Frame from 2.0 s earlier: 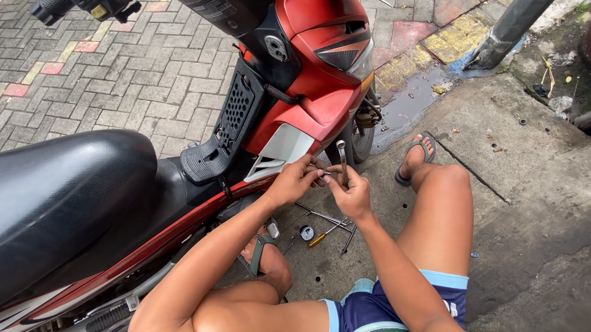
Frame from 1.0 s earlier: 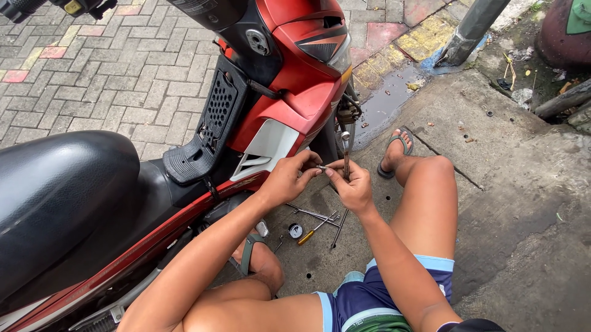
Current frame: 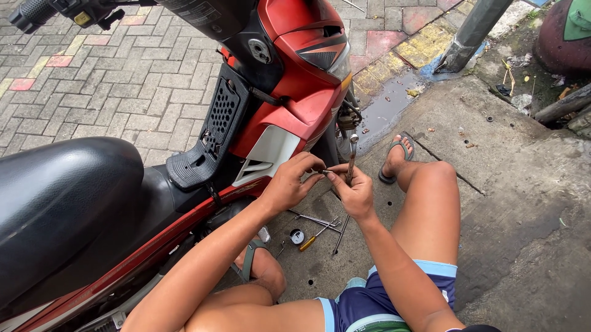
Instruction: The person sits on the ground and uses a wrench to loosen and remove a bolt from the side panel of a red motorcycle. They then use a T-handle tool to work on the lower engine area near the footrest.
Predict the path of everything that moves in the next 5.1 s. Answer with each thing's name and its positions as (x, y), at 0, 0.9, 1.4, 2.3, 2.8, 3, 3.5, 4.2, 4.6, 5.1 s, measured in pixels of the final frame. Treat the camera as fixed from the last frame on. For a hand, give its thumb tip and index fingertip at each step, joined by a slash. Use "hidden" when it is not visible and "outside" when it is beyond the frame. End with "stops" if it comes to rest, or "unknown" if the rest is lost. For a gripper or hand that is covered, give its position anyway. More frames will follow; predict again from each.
silver ring wrench: (351, 165) (353, 163) (350, 158) (347, 163) (348, 163) (347, 164) (346, 164) (325, 139) (317, 134) (324, 119)
small metal bolt: (324, 172) (328, 171) (326, 171) (325, 165) (325, 165) (324, 165) (322, 163) (303, 145) (298, 140) hidden
left hand: (323, 175)/(326, 168) (325, 177)/(328, 168) (320, 176)/(325, 168) (320, 174)/(322, 165) (320, 174)/(322, 165) (321, 174)/(322, 166) (319, 173)/(322, 166) (303, 153)/(303, 145) (299, 144)/(295, 141) (282, 125)/(283, 120)
right hand: (329, 175)/(329, 170) (332, 173)/(330, 169) (333, 169)/(329, 166) (327, 173)/(328, 170) (326, 176)/(328, 170) (326, 176)/(328, 170) (326, 174)/(326, 169) (309, 151)/(309, 146) (302, 146)/(302, 141) (313, 127)/(312, 124)

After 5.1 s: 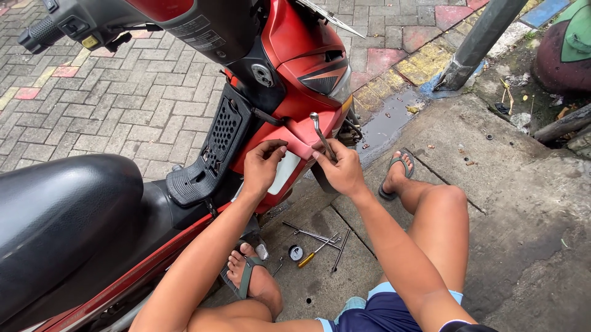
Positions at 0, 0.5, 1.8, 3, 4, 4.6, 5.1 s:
silver ring wrench: (327, 146) (322, 130) (321, 127) (322, 127) (341, 194) (309, 216) (299, 233)
left hand: (285, 150)/(286, 145) (275, 144)/(280, 141) (292, 143)/(298, 143) (217, 160)/(217, 165) (311, 219)/(310, 213) (301, 222)/(298, 220) (294, 239)/(291, 235)
right hand: (316, 153)/(315, 150) (317, 135)/(314, 146) (318, 134)/(313, 139) (321, 134)/(317, 140) (335, 201)/(329, 202) (310, 226)/(307, 216) (303, 239)/(299, 233)

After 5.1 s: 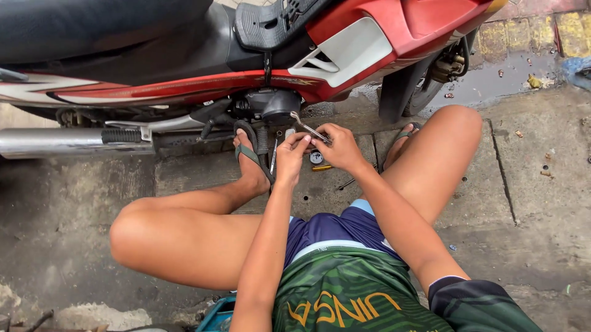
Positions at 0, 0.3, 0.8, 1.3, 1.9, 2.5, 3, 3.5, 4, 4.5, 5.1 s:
silver ring wrench: (316, 134) (319, 136) (322, 145) hidden hidden (328, 172) (300, 157) (264, 108) (251, 106) (258, 106) (257, 120)
yellow-handled screwdriver: (325, 167) (325, 167) (325, 167) (325, 167) (325, 167) (325, 167) (325, 167) (325, 167) (325, 167) (324, 186) hidden
left hand: (308, 138)/(308, 134) (310, 142)/(313, 137) (293, 134)/(296, 129) (267, 118)/(268, 113) (275, 124)/(275, 116) (293, 142)/(291, 135) (305, 142)/(303, 151) (269, 106)/(278, 113) (258, 105)/(267, 109) (262, 105)/(271, 110) (271, 103)/(275, 118)
right hand: (317, 141)/(316, 134) (317, 143)/(318, 139) (320, 153)/(324, 149) (324, 161)/(328, 162) (331, 169)/(329, 173) (329, 171)/(324, 174) (299, 158)/(297, 157) (322, 172)/(329, 166) (319, 164)/(322, 167) (319, 178)/(316, 181) (332, 179)/(329, 180)

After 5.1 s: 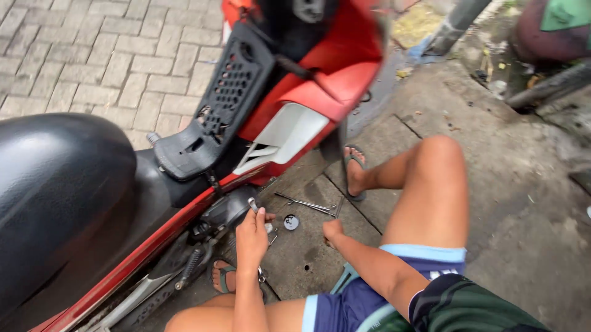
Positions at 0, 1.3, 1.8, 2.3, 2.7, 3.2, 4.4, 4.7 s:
silver ring wrench: (257, 235) (476, 73) outside outside outside outside outside (466, 148)
yellow-handled screwdriver: hidden (449, 155) (536, 42) outside outside outside outside (491, 115)
left hand: (261, 211)/(271, 221) (489, 66)/(479, 84) outside outside outside outside outside (458, 149)/(446, 146)
right hand: (326, 227)/(324, 230) (409, 157)/(409, 166) (515, 73)/(506, 92) outside outside outside outside (427, 117)/(425, 120)

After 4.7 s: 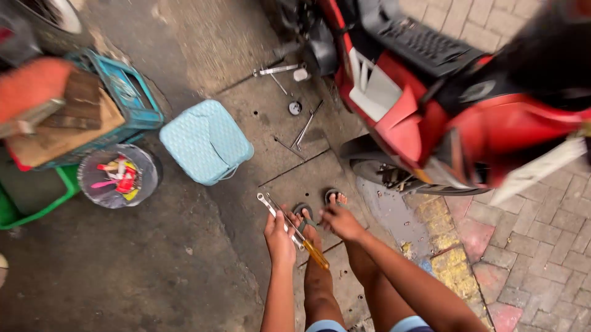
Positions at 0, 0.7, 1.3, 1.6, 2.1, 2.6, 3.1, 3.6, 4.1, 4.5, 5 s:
silver ring wrench: (280, 219) (267, 180) (262, 182) (265, 193) (318, 184) (401, 171) (422, 120) (414, 63) (384, 27) outside outside
yellow-handled screwdriver: (302, 240) (280, 188) (278, 191) (283, 214) (331, 232) (410, 208) (443, 152) (447, 75) (429, 46) (383, 13) outside
dark T-handle socket wrench: (290, 148) (278, 134) (268, 141) (272, 171) (372, 193) (542, 215) (583, 131) (557, 9) outside outside outside
left hand: (280, 212)/(285, 205) (266, 175)/(270, 172) (262, 177)/(266, 173) (266, 191)/(271, 188) (323, 182)/(325, 184) (409, 154)/(409, 165) (417, 96)/(437, 98) (407, 46)/(407, 37) (387, 7)/(374, 12) outside outside
right hand: (320, 211)/(320, 214) (288, 144)/(287, 141) (276, 149)/(276, 145) (294, 174)/(295, 171) (376, 192)/(386, 195) (504, 234)/(522, 247) (527, 177)/(517, 185) (524, 56)/(508, 61) outside outside outside

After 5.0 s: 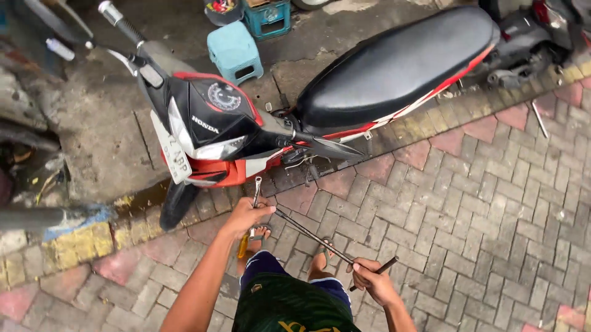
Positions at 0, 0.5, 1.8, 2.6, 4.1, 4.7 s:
silver ring wrench: (255, 205) (257, 224) (294, 233) (292, 250) (308, 199) (309, 202)
yellow-handled screwdriver: (246, 238) (281, 243) hidden (308, 283) (323, 207) (327, 212)
dark T-handle socket wrench: (319, 240) (309, 210) (300, 228) (327, 197) (302, 172) (303, 172)
left hand: (272, 211)/(271, 211) (254, 206)/(249, 212) (298, 225)/(305, 236) (291, 236)/(294, 232) (308, 190)/(309, 187) (308, 195)/(307, 190)
right hand: (356, 264)/(349, 272) (345, 211)/(352, 218) (294, 210)/(293, 210) (325, 157)/(319, 159) (290, 150)/(284, 149) (291, 152)/(285, 150)

